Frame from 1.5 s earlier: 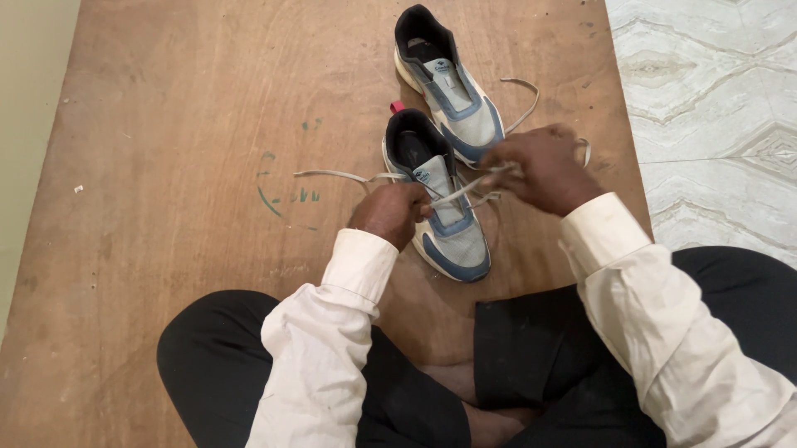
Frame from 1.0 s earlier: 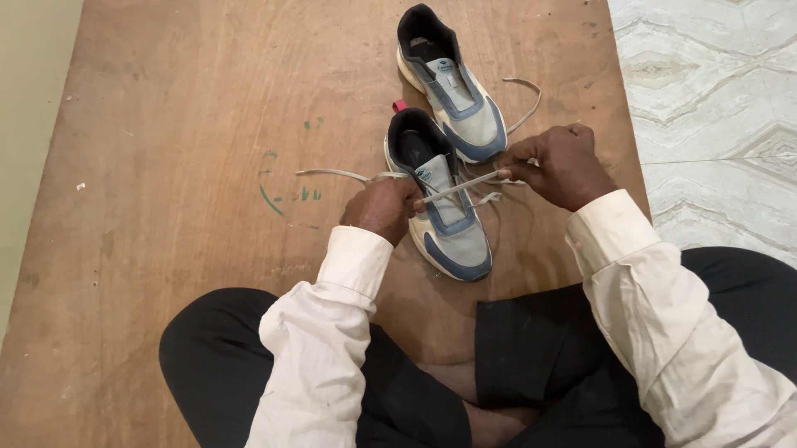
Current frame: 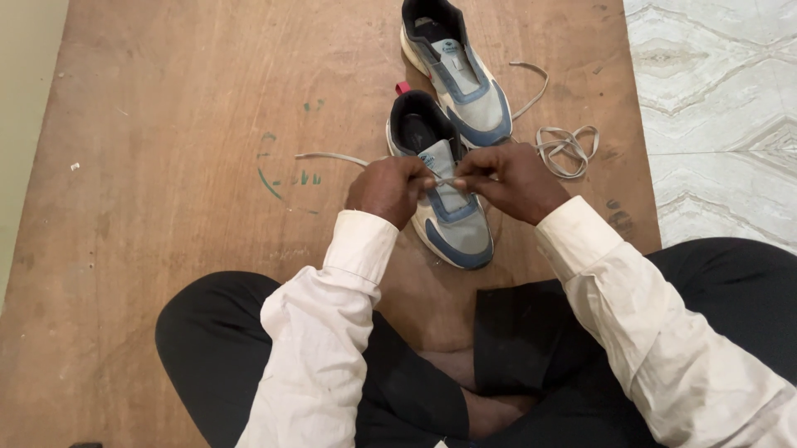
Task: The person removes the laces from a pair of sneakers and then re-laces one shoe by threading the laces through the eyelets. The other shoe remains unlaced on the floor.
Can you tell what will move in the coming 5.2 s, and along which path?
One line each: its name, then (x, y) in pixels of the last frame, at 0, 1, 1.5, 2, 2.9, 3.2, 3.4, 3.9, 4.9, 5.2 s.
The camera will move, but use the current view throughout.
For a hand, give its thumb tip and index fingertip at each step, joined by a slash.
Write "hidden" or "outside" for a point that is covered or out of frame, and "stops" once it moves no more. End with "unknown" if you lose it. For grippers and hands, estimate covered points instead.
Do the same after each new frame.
left hand: (427, 180)/(424, 178) (414, 176)/(419, 189) (338, 137)/(340, 147) (411, 207)/(412, 201) (424, 200)/(431, 190) (423, 199)/(430, 188) (425, 204)/(427, 194) (428, 206)/(428, 197) (429, 205)/(422, 173) (430, 199)/(429, 176)
right hand: (458, 185)/(461, 177) (443, 209)/(451, 209) (390, 340)/(367, 317) (454, 199)/(450, 191) (452, 197)/(445, 190) stops

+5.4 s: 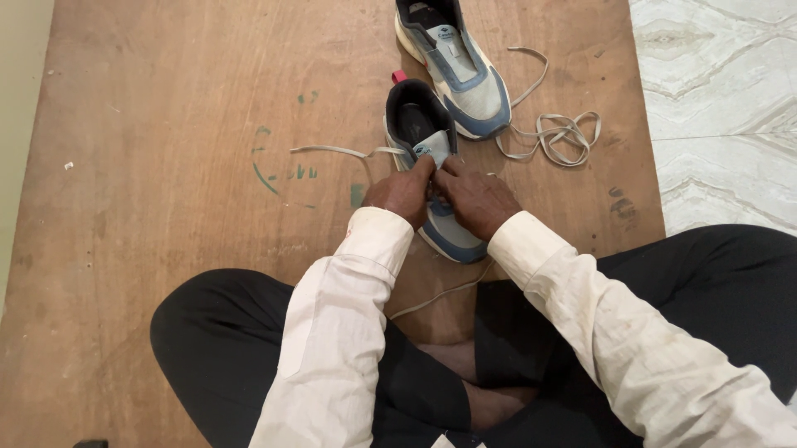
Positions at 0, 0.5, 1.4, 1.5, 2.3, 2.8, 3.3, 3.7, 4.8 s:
grey and blue sneaker with red heel tab: (437, 172) (432, 171) (431, 180) (433, 183) (434, 182) (434, 181) (426, 165) (420, 153) (427, 168)
flat grey shoelace: (433, 178) (431, 179) (429, 184) (438, 186) (454, 183) (434, 195) (449, 179) (446, 171) (461, 173)
left hand: (420, 189)/(428, 170) (423, 186)/(433, 181) (417, 201)/(425, 193) (417, 200)/(424, 195) (409, 202)/(420, 196) (410, 201)/(421, 196) (408, 180)/(415, 176) (397, 172)/(407, 162) (411, 186)/(417, 185)
right hand: (452, 193)/(440, 182) (450, 194)/(440, 188) (440, 199)/(437, 199) (454, 180)/(448, 178) (541, 116)/(544, 114) (444, 192)/(442, 192) (477, 183)/(474, 160) (475, 229)/(485, 225) (607, 89)/(596, 111)

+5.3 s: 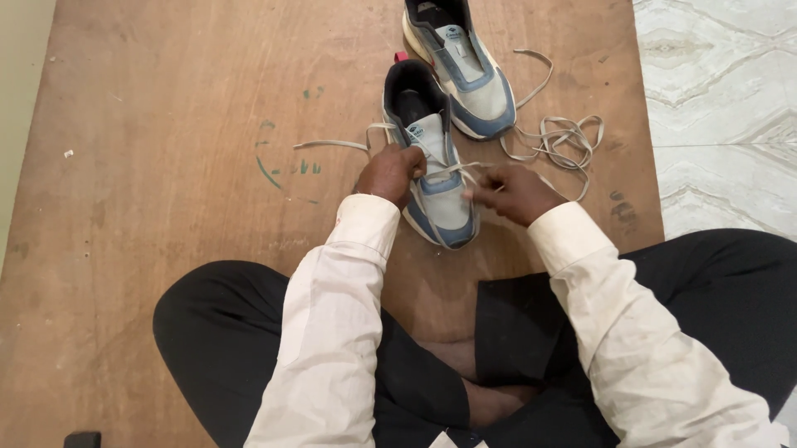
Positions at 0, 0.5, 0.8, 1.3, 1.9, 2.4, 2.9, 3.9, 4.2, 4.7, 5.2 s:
flat grey shoelace: (455, 168) (470, 176) (442, 183) (462, 170) (442, 188) (455, 187) (457, 174) (454, 185) stops
left hand: (412, 172)/(418, 171) (417, 185)/(426, 184) (421, 184)/(428, 184) (414, 188)/(422, 186) (417, 188)/(425, 186) (440, 200)/(439, 194) (439, 201)/(443, 193) (436, 186)/(442, 182) (434, 189)/(441, 185) (431, 198)/(429, 189) (435, 194)/(430, 183)
right hand: (471, 194)/(486, 197) (500, 162)/(510, 160) (453, 185)/(447, 178) (582, 105)/(579, 107) (459, 187)/(455, 176) (469, 190)/(467, 175) (468, 169)/(474, 158) (465, 191)/(463, 176) (459, 193)/(460, 180) (458, 188)/(461, 179) (458, 186)/(462, 178)

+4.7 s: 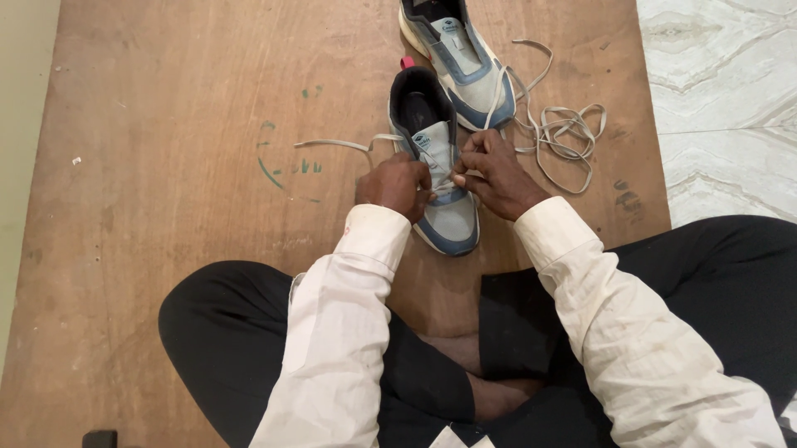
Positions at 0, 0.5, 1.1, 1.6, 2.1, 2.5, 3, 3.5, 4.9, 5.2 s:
flat grey shoelace: (443, 187) (445, 184) (447, 183) (450, 183) (453, 185) (452, 184) (456, 175) (465, 167) stops
left hand: (428, 197)/(426, 188) (432, 193)/(426, 182) (434, 190)/(433, 184) (436, 195)/(436, 184) (433, 198)/(443, 188) (433, 188)/(440, 181) (424, 189)/(440, 177) (430, 182)/(438, 176) (435, 186)/(442, 178) (447, 192)/(458, 175)
right hand: (456, 186)/(458, 177) (455, 184)/(459, 176) (456, 181)/(461, 173) (462, 180)/(465, 173) (464, 178)/(468, 172) (466, 186)/(467, 176) (470, 172)/(471, 158) (492, 143)/(491, 145) (497, 142)/(503, 141) (491, 140)/(494, 139)

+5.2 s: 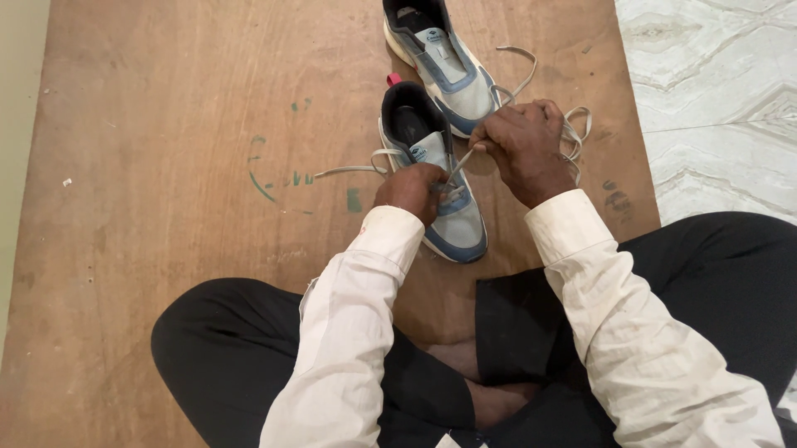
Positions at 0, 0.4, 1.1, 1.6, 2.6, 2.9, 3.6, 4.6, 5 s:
grey and blue sneaker with red heel tab: (437, 173) (438, 174) (437, 173) (439, 170) (439, 188) stops
flat grey shoelace: (457, 169) (459, 171) (461, 165) (455, 165) (471, 167) (474, 167) (476, 166) (461, 195) (462, 197)
left hand: (436, 196)/(446, 178) (440, 189)/(451, 184) (446, 189)/(446, 181) (448, 185)/(450, 176) (448, 193)/(449, 182) (455, 192)/(453, 185) (447, 202)/(446, 198) (457, 203)/(452, 196) (449, 204)/(452, 195)
right hand: (476, 143)/(479, 142) (481, 144)/(484, 144) (487, 139)/(498, 137) (456, 170)/(459, 170) (509, 121)/(507, 127) (510, 120)/(508, 126) (544, 120)/(562, 119) (464, 204)/(467, 197) (475, 201)/(471, 194)

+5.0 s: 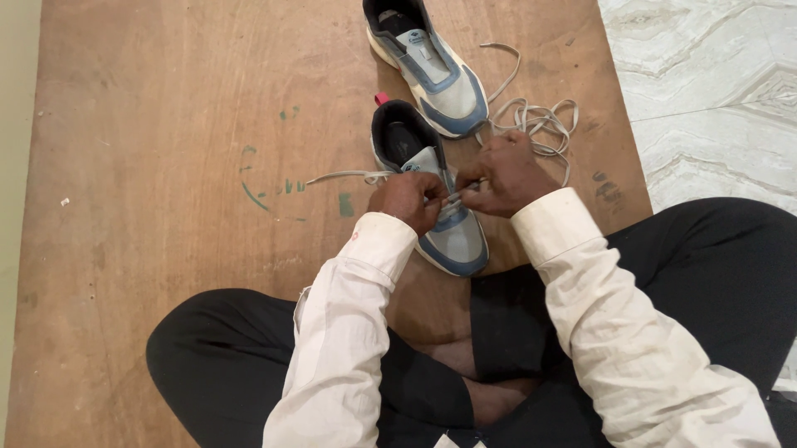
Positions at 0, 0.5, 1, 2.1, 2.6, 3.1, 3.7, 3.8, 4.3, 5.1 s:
flat grey shoelace: (453, 197) (459, 185) (451, 174) (456, 170) (465, 177) (457, 163) (447, 155) (454, 163) (445, 159) (454, 167)
left hand: (441, 205)/(443, 196) (456, 191)/(454, 179) (432, 181)/(434, 167) (429, 171)/(433, 167) (466, 179)/(460, 175) (444, 169)/(442, 146) (409, 162)/(408, 143) (444, 170)/(439, 145) (400, 163)/(399, 162) (433, 171)/(434, 168)
right hand: (466, 200)/(462, 193) (470, 189)/(471, 176) (485, 174)/(486, 170) (482, 173)/(481, 165) (476, 178)/(476, 168) (488, 167)/(481, 160) (494, 160)/(487, 152) (486, 164)/(481, 156) (495, 158)/(490, 152) (483, 166)/(479, 157)

